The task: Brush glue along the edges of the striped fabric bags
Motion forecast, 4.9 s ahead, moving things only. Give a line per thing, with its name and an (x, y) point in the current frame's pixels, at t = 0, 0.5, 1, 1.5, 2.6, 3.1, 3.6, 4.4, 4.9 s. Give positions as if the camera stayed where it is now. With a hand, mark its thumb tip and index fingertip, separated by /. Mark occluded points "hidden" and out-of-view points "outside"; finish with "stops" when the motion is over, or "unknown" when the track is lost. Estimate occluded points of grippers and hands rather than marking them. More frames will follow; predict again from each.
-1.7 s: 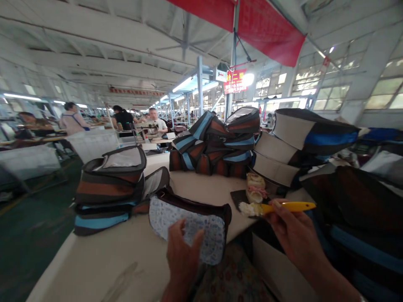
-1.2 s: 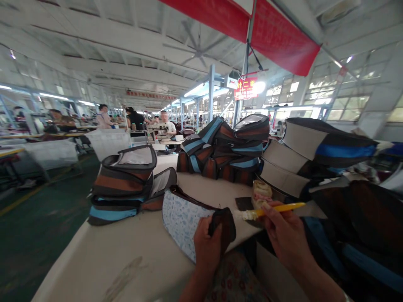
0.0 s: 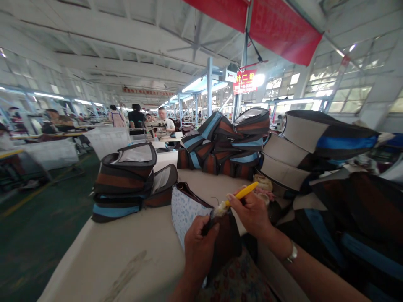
yellow-handled glue brush: (236, 198) (244, 190) (225, 198) (209, 205) (271, 186) (269, 191) (272, 197) (225, 201) (215, 207)
striped fabric bag with floral panel: (203, 226) (199, 223) (194, 224) (195, 226) hidden hidden (194, 212) (205, 230) (204, 232)
left hand: (216, 224)/(215, 222) (214, 228)/(217, 228) (215, 236)/(218, 237) (219, 239)/(222, 244) unknown
right hand: (228, 196)/(232, 201) (233, 187)/(237, 192) (215, 197)/(228, 207) (206, 204)/(213, 208) (265, 187)/(269, 191) (264, 191)/(267, 195) (265, 191)/(269, 197) (215, 201)/(210, 198) (209, 210)/(205, 207)

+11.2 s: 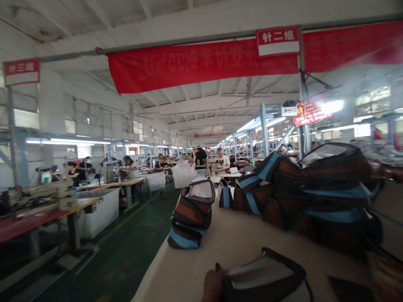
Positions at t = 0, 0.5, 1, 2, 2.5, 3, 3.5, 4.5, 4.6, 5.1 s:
yellow-handled glue brush: hidden hidden outside (325, 274) (323, 264) (345, 270) (360, 264) (340, 244) (357, 250) (347, 286)
striped fabric bag with dark brown panel: (264, 279) (277, 293) (274, 282) (294, 285) (301, 290) (301, 292) (302, 290) (294, 284) (281, 279) (273, 275)
left hand: (231, 267)/(226, 270) outside (249, 294)/(239, 270) (298, 288)/(306, 300) (305, 296)/outside (305, 296)/outside outside/(316, 298) (292, 291)/(296, 289) (268, 277)/(271, 275) (277, 301)/(266, 281)

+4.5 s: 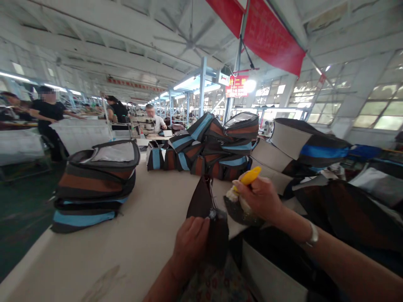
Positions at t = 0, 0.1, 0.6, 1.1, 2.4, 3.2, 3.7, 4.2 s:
yellow-handled glue brush: (243, 182) (253, 183) (243, 209) (213, 205) (278, 187) (257, 198) (261, 202) (224, 207)
striped fabric bag with dark brown panel: (208, 221) (199, 221) (193, 221) (203, 241) (172, 223) (180, 218) (185, 215) (187, 223)
left hand: (206, 227)/(209, 223) (189, 224)/(191, 222) (194, 238)/(187, 228) (195, 231)/(195, 229) (181, 225)/(166, 215) unknown
right hand: (235, 186)/(238, 191) (241, 183)/(243, 189) (237, 205)/(238, 208) (210, 201)/(210, 206) (270, 186)/(268, 188) (251, 197)/(253, 200) (254, 196)/(256, 203) (220, 209)/(217, 209)

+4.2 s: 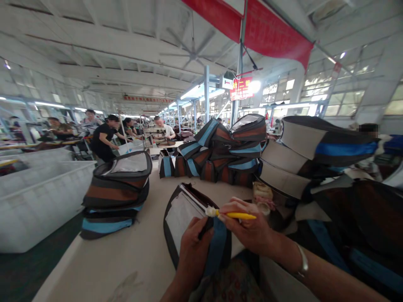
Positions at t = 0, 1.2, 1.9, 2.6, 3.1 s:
yellow-handled glue brush: (230, 215) (235, 223) (231, 208) (250, 220) (243, 210)
striped fabric bag with dark brown panel: (196, 231) (198, 237) (202, 237) (191, 243) (195, 252)
left hand: (213, 229)/(216, 225) (220, 243)/(222, 239) (222, 247)/(226, 243) (174, 274)/(168, 263) (184, 242)/(186, 238)
right hand: (227, 216)/(223, 217) (230, 220)/(232, 227) (228, 210)/(233, 215) (242, 217)/(242, 220) (230, 211)/(228, 215)

